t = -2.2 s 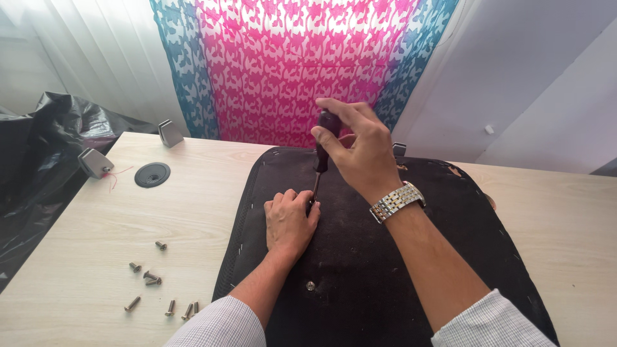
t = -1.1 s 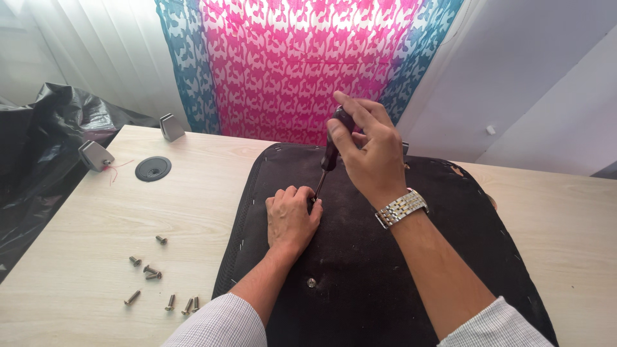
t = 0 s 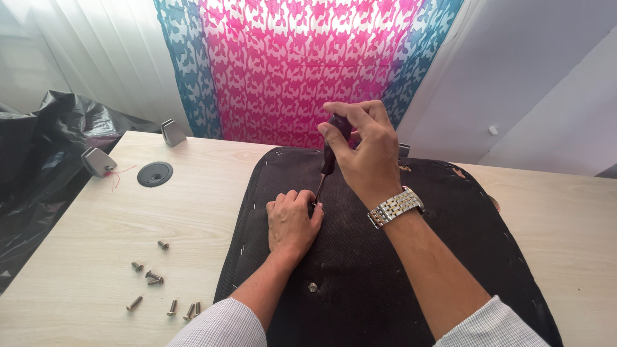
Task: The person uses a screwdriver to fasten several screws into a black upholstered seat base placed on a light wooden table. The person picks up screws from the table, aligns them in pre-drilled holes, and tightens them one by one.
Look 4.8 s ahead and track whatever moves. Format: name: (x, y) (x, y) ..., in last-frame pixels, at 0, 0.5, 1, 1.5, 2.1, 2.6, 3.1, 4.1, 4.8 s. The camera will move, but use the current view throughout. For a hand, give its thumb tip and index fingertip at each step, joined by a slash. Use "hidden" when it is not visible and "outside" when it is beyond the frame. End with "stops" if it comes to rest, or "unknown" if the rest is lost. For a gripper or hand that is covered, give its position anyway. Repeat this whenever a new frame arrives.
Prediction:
right hand: (322, 125)/(329, 104) (329, 123)/(330, 95) (324, 129)/(333, 101) (326, 136)/(329, 101) (324, 136)/(329, 109) (332, 133)/(338, 102) (336, 125)/(337, 97) (323, 139)/(332, 107) (328, 132)/(328, 102)

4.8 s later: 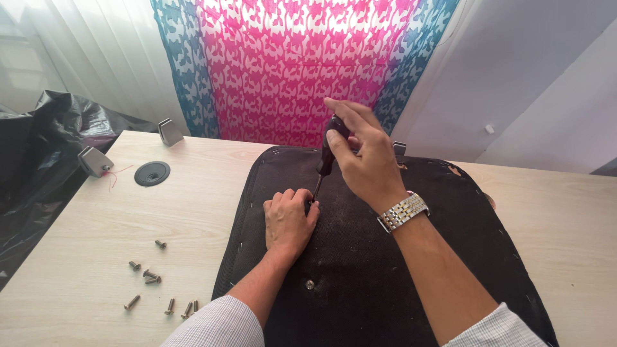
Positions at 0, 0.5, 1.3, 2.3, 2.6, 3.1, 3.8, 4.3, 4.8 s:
black-handled screwdriver: (327, 158) (326, 158) (326, 157) (326, 159) (327, 159) (328, 157) (335, 164) (372, 249) (363, 255)
left hand: (316, 203)/(309, 201) (316, 202)/(308, 200) (316, 202)/(308, 201) (316, 203)/(308, 201) (317, 203)/(309, 202) (316, 204)/(308, 203) (310, 213)/(306, 206) (304, 237)/(298, 224) (190, 255)/(188, 251)
right hand: (326, 130)/(326, 101) (319, 133)/(328, 101) (316, 139)/(323, 105) (317, 140)/(328, 99) (320, 139)/(326, 105) (326, 136)/(334, 97) (323, 138)/(346, 122) (380, 269)/(402, 256) (366, 273)/(383, 258)

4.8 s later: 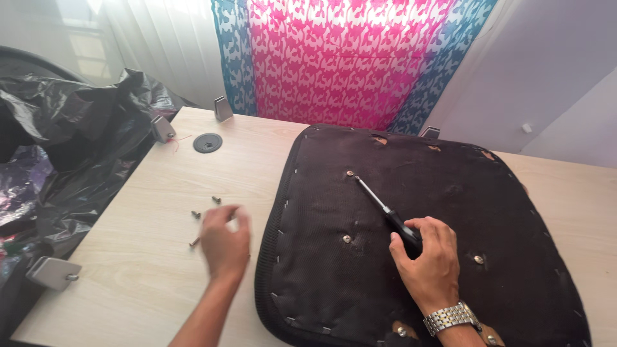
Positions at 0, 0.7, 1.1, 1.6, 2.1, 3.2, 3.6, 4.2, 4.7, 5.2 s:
black-handled screwdriver: (392, 218) (397, 224) (397, 224) (397, 224) (397, 224) (374, 218) (379, 227) stops
silver screw: (194, 243) (192, 240) (288, 229) (304, 207) (304, 211) hidden hidden hidden hidden hidden
silver screw: (225, 248) (225, 248) (225, 248) (225, 248) (225, 248) (225, 248) (220, 248) (292, 197) (285, 201) (232, 227)
left hand: (241, 211)/(238, 208) (194, 242)/(192, 242) (284, 232)/(287, 222) (301, 212)/(308, 206) (299, 215)/(308, 210) (231, 259)/(223, 245) (229, 247)/(224, 247) (283, 193)/(298, 197) (278, 198)/(291, 201) (216, 244)/(223, 242)
right hand: (394, 236)/(409, 224) (346, 237)/(349, 225) (300, 242)/(296, 217) (321, 217)/(312, 209) (322, 221)/(316, 214) (365, 222)/(373, 212) (331, 222)/(333, 211) (300, 212)/(293, 202) (295, 211)/(290, 202) (253, 258)/(243, 246)

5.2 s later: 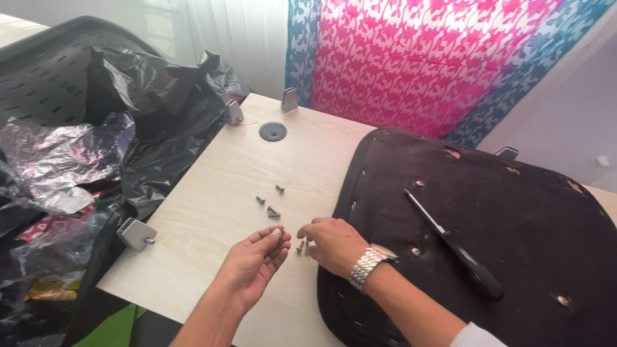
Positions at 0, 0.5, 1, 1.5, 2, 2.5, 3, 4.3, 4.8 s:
silver screw: (308, 219) (260, 230) (287, 192) (298, 187) (293, 190) (251, 212) (226, 226) (229, 227) (231, 222)
silver screw: (301, 247) (300, 223) (300, 192) (309, 187) (303, 192) hidden hidden hidden hidden
silver screw: (308, 248) (300, 238) (308, 196) (317, 191) (310, 195) hidden hidden hidden hidden
silver screw: (272, 210) (272, 210) (272, 210) (272, 210) (272, 210) (272, 210) (272, 210) (284, 224) (305, 207)
left hand: (277, 231)/(282, 231) (254, 225)/(274, 225) (281, 200)/(300, 195) (298, 196)/(313, 191) (293, 199)/(307, 195) (266, 231)/(265, 225) (242, 236)/(239, 233) (245, 242)/(232, 216) (251, 223)/(230, 204)
right hand: (310, 251)/(300, 237) (294, 245)/(296, 240) (313, 203)/(308, 194) (324, 198)/(314, 190) (317, 202)/(310, 195) (294, 234)/(296, 226) (295, 239)/(297, 237) (289, 230)/(293, 229) (310, 214)/(314, 215)

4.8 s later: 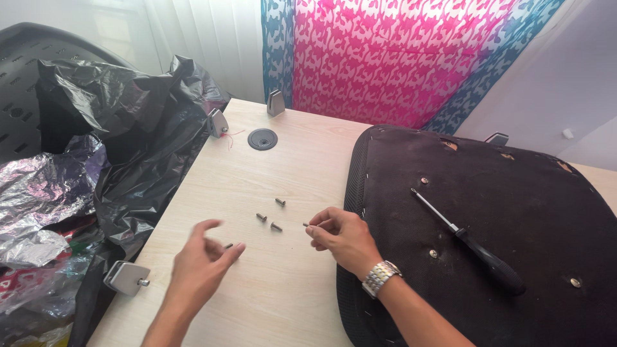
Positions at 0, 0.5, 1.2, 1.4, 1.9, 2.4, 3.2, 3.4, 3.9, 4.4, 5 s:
black-handled screwdriver: (467, 239) (467, 239) (467, 239) (467, 239) (467, 239) (467, 239) (467, 239) (467, 239) (467, 239) (482, 240) outside
silver screw: (308, 226) (346, 222) (379, 235) (377, 237) (359, 236) (365, 220) hidden hidden hidden (325, 247) (325, 247)
short silver screw: (276, 227) (276, 227) (276, 227) (276, 227) (302, 212) (327, 197) (317, 198) (315, 209) (347, 226) (411, 239) (504, 205)
left hand: (246, 245)/(219, 226) (337, 219)/(342, 219) (374, 230)/(375, 232) (370, 232)/(373, 234) (269, 230)/(272, 217) (319, 199)/(320, 202) (307, 196)/(312, 200) (306, 209)/(308, 208) (340, 231)/(346, 221) (412, 240)/(404, 231) (490, 206)/(486, 197)
right hand: (309, 227)/(312, 227) (342, 230)/(340, 219) (375, 241)/(370, 230) (374, 243)/(370, 232) (357, 244)/(356, 235) (362, 228)/(360, 219) (323, 244)/(325, 251) (313, 239)/(317, 244) (394, 232)/(398, 223) (485, 265)/(493, 249) outside

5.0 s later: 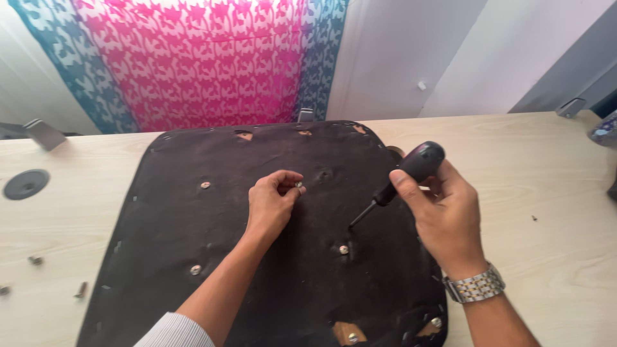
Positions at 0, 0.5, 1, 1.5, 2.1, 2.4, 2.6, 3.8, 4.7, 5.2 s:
black-handled screwdriver: (391, 190) (404, 178) (402, 174) (396, 174) (401, 177) (390, 156) (367, 123) (394, 176) (357, 167) (357, 171)
short silver screw: (300, 185) (319, 170) (317, 165) (327, 169) (327, 175) (325, 174) (324, 172) hidden hidden hidden
left hand: (301, 187)/(300, 178) (317, 174)/(314, 166) (310, 166)/(307, 160) (321, 178)/(320, 173) (324, 179)/(320, 172) (322, 177)/(319, 173) (320, 178)/(321, 173) (315, 173)/(314, 174) (316, 180)/(308, 191) (308, 179)/(301, 179)
right hand: (396, 174)/(403, 166) (396, 173)/(400, 163) (398, 171)/(401, 167) (394, 170)/(397, 167) (394, 171)/(397, 165) (380, 157)/(389, 137) (358, 123)/(373, 101) (412, 162)/(407, 166) (340, 187)/(370, 175) (342, 191)/(369, 175)

